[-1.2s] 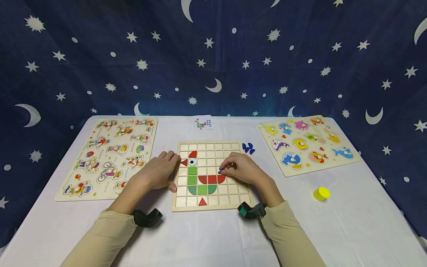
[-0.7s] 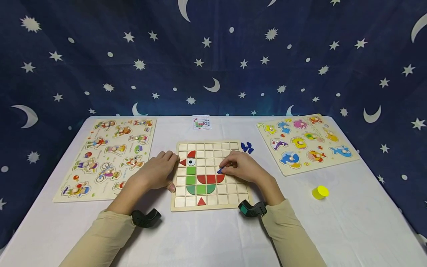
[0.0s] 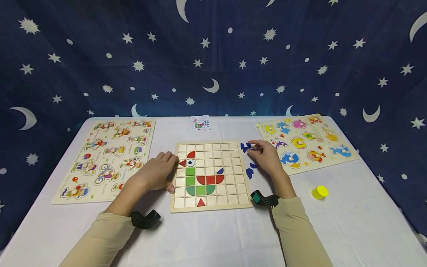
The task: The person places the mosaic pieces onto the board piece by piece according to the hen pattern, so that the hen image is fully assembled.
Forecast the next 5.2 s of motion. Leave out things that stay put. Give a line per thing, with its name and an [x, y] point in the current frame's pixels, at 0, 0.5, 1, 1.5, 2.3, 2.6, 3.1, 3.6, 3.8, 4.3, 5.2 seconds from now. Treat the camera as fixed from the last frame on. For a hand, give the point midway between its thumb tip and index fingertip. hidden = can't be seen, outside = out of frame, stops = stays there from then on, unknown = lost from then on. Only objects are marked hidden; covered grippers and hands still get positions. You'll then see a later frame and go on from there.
blue half-round mosaic piece: [250, 150] [250, 150] [251, 150] [251, 150] [251, 150] [251, 150] [253, 151] [252, 153] [254, 156] [249, 154] [239, 158]
left hand: [178, 177] [178, 169] [179, 162] [178, 158] stops
right hand: [250, 147] [251, 150] [251, 150] [252, 151] [253, 151] [253, 151] [254, 152] [255, 151] [254, 149] [251, 151] [241, 153]

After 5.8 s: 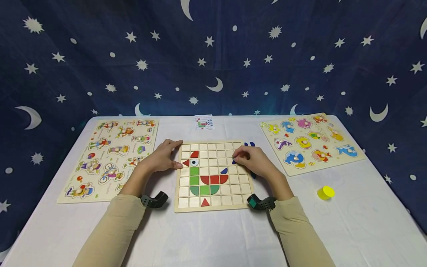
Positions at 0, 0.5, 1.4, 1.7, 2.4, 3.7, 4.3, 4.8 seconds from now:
right hand: [235, 160] [234, 161] [233, 162] [233, 162] [234, 163] [255, 148] [257, 150] [257, 151]

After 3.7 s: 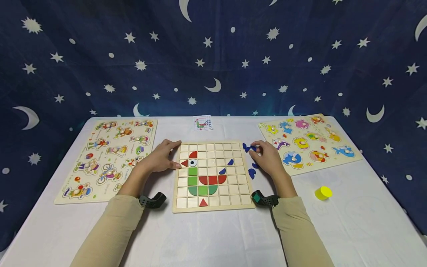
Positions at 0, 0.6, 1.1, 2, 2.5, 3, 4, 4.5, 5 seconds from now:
blue half-round mosaic piece: [253, 148] [254, 148] [255, 150] [249, 156] [245, 158] [243, 159] [237, 161] stops
right hand: [253, 148] [255, 150] [255, 152] [249, 157] [247, 159] [246, 159] [240, 163] stops

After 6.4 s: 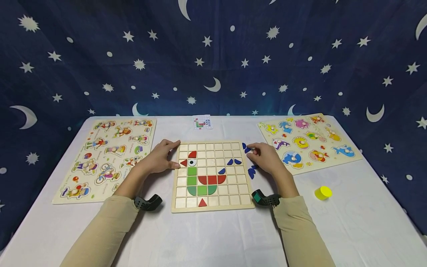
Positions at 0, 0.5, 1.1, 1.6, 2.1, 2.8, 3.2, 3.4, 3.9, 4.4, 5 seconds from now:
blue half-round mosaic piece: [248, 150] [248, 154] [248, 154] [243, 161] [234, 169] stops
right hand: [249, 151] [250, 155] [249, 155] [244, 159] [236, 166] [233, 170] [234, 170] [233, 170] [234, 171] [250, 164] [256, 168]

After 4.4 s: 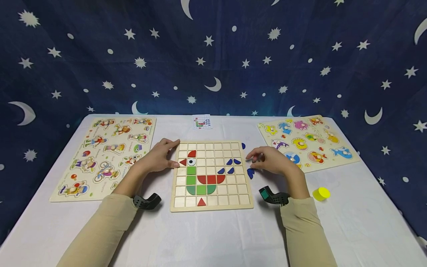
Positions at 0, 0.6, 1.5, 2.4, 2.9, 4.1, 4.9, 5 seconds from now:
blue half-round mosaic piece: hidden [253, 166] [253, 162] [253, 159] [241, 167] [238, 170] stops
right hand: [250, 164] [255, 169] [255, 164] [254, 162] [242, 167] [241, 170] [248, 168] [252, 168]

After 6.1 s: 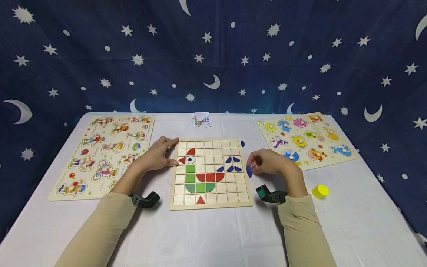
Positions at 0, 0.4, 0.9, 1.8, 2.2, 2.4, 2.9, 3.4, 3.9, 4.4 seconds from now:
blue half-round mosaic piece: [250, 168] [249, 165] [240, 171] [231, 178] stops
blue half-round mosaic piece: [242, 144] [242, 144] [242, 144] [242, 144] [242, 144] [242, 144] [242, 144] [245, 147] [248, 151] [251, 159]
right hand: [253, 171] [251, 165] [242, 171] [232, 177] [232, 180] [232, 181] [245, 147] [248, 150] [248, 152] [253, 160]

